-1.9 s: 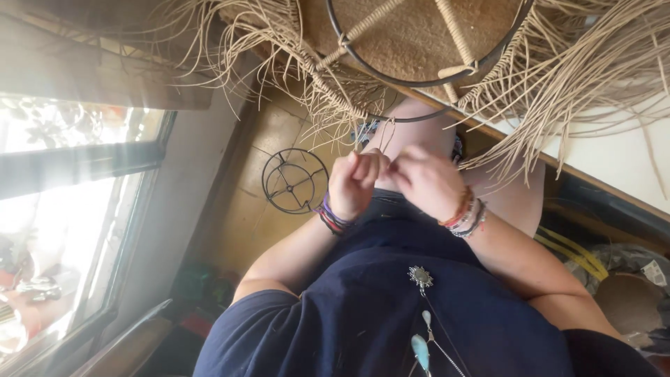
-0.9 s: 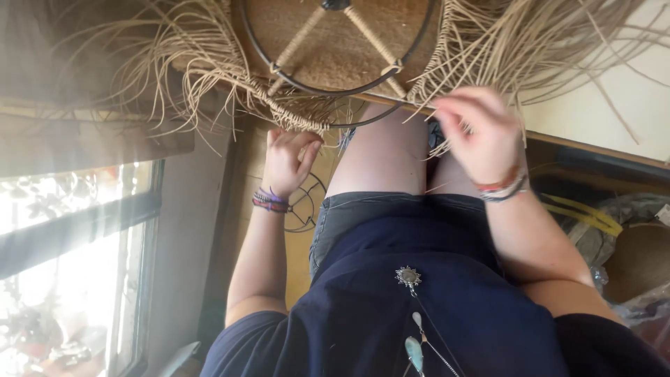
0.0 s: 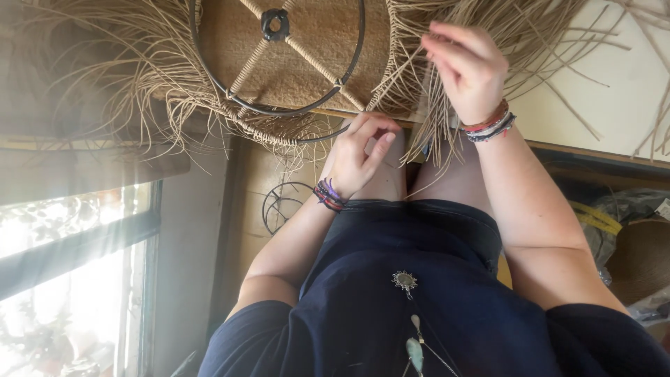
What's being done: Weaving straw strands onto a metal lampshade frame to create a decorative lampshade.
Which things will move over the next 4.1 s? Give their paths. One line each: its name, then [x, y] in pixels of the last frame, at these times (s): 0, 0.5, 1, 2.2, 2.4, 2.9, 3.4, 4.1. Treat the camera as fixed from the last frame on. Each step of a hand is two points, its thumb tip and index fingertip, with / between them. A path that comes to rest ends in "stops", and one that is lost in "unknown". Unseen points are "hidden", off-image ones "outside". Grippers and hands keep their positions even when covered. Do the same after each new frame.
tan straw strand: [431, 89] [415, 116] [409, 205] [386, 259] [385, 260] [400, 259] [340, 167] [335, 203]
left hand: [390, 135]/[397, 130] [375, 111]/[398, 96] [378, 122]/[396, 125] [370, 149]/[402, 135] [380, 153]/[413, 144] [272, 128]/[297, 134] [244, 130]/[254, 132] [323, 183]/[325, 153]
right hand: [431, 44]/[430, 39] [456, 81]/[441, 86] [468, 136]/[453, 143] [404, 174]/[393, 177] [406, 172]/[395, 180] [438, 170]/[428, 181] [423, 198]/[426, 209] [395, 164]/[382, 163]

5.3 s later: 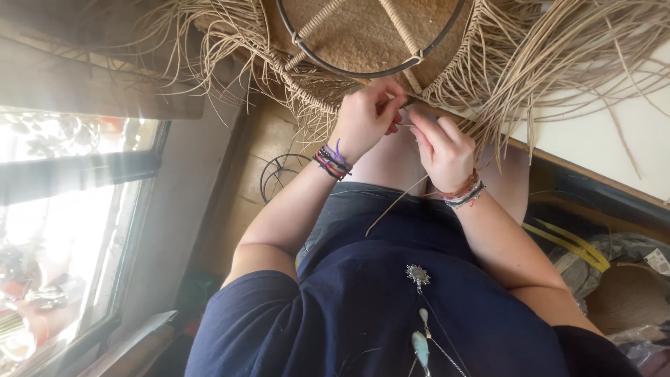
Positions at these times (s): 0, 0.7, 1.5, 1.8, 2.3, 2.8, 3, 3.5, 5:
tan straw strand: [410, 186] [397, 133] [369, 131] [372, 115] [372, 118] [342, 134] [333, 124] [338, 147] hidden
left hand: [402, 97]/[399, 96] [393, 155]/[371, 153] [330, 93]/[339, 125] [307, 58]/[314, 93] [295, 58]/[309, 95] [315, 132]/[323, 164] [333, 134]/[323, 159] [339, 133]/[339, 128] [480, 77]/[489, 78]
right hand: [414, 125]/[411, 114] [406, 132]/[399, 142] [377, 135]/[377, 134] [386, 137]/[395, 147] [385, 140]/[392, 149] [371, 116]/[365, 103] [355, 112]/[370, 107] [372, 116]/[374, 109] [548, 165]/[535, 165]

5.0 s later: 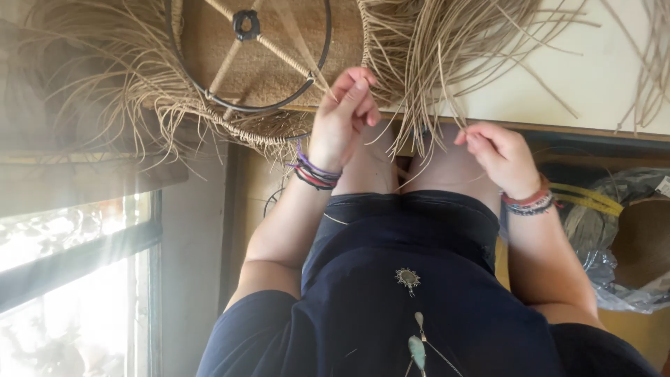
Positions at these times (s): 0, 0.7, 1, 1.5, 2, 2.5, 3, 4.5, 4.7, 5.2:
tan straw strand: [361, 173] [396, 145] [393, 152] [329, 140] [327, 142] [359, 197] [358, 181] [313, 146] [314, 156] [316, 188]
left hand: [362, 80]/[373, 78] [371, 123]/[392, 114] [374, 130]/[396, 132] [255, 105]/[261, 101] [249, 121]/[257, 121] [328, 163]/[307, 134] [329, 138]/[309, 117] [308, 193]/[309, 157] [280, 175]/[274, 184] [287, 177]/[305, 170]
right hand: [469, 132]/[458, 136] [416, 168]/[406, 178] [412, 169]/[401, 179] [415, 187]/[408, 194] [416, 180]/[421, 190] [341, 131]/[330, 125] [314, 120]/[312, 116] [333, 147]/[327, 155] [330, 150]/[324, 158] [323, 153]/[317, 156]

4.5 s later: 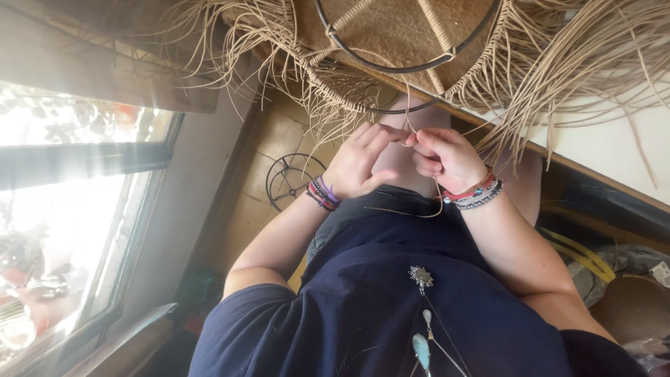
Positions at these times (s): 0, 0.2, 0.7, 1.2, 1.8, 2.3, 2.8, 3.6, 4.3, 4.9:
tan straw strand: [408, 126] [403, 137] [392, 170] [393, 109] [384, 123] [362, 139] hidden hidden hidden hidden
tan straw strand: hidden hidden hidden hidden hidden hidden hidden hidden [565, 229] [444, 208]
left hand: [400, 174]/[408, 136] [371, 144]/[353, 151] [380, 150]/[395, 149] [332, 49]/[338, 84] [322, 89]/[338, 124] [340, 129]/[332, 148] [355, 131]/[359, 130] [460, 164]/[457, 167] [479, 151]/[492, 147] [411, 117]/[424, 129]
right hand: [419, 133]/[409, 140] [414, 136]/[404, 141] [404, 137]/[395, 137] [401, 130]/[412, 142] [386, 148]/[387, 155] [379, 106]/[382, 99] [395, 113]/[396, 106] [620, 62]/[619, 65] [642, 111]/[632, 106] [533, 189]/[516, 181]

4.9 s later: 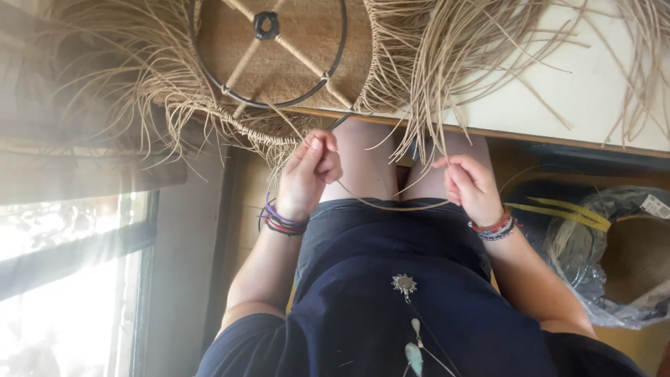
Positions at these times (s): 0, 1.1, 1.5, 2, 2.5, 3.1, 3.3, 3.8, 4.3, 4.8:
tan straw strand: [377, 206] [380, 177] [350, 159] [311, 145] [333, 182] [338, 182] [339, 150] [358, 191] [319, 156] [303, 156]
left hand: [313, 138]/[330, 144] [371, 164]/[380, 158] [312, 134]/[325, 129] [257, 122]/[263, 113] [258, 155]/[279, 152] [341, 150]/[329, 139] [350, 166]/[353, 174] [329, 122]/[332, 124] [284, 169]/[279, 161] [275, 155]/[300, 165]
right hand: [453, 166]/[437, 164] [398, 187]/[389, 188] [405, 177]/[394, 181] [406, 191]/[406, 199] [411, 177]/[406, 183] [324, 134]/[321, 122] [346, 149]/[340, 142] [343, 140]/[337, 129] [332, 153]/[327, 162] [319, 156]/[315, 158]

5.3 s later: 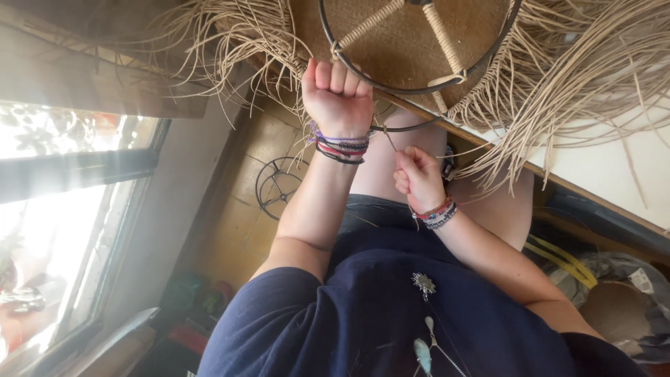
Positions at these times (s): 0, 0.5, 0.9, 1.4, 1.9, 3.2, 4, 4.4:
tan straw strand: [388, 137] [378, 152] [379, 146] [361, 140] [349, 202] [466, 230] [466, 230] hidden
tan straw strand: hidden hidden hidden hidden hidden [576, 258] [433, 191] [479, 212]
left hand: [314, 58]/[323, 93] [328, 150]/[347, 183] [328, 143]/[341, 175] [351, 153]/[346, 178] [370, 138]/[361, 124] [488, 177]/[498, 173] [406, 100]/[430, 111] [476, 160]/[510, 157]
right hand: [398, 152]/[407, 168] [377, 174]/[378, 177] [401, 123]/[398, 116] [376, 128]/[384, 121] [369, 126]/[370, 121] [620, 157]/[608, 155] [529, 222]/[517, 218] [496, 218]/[483, 218]

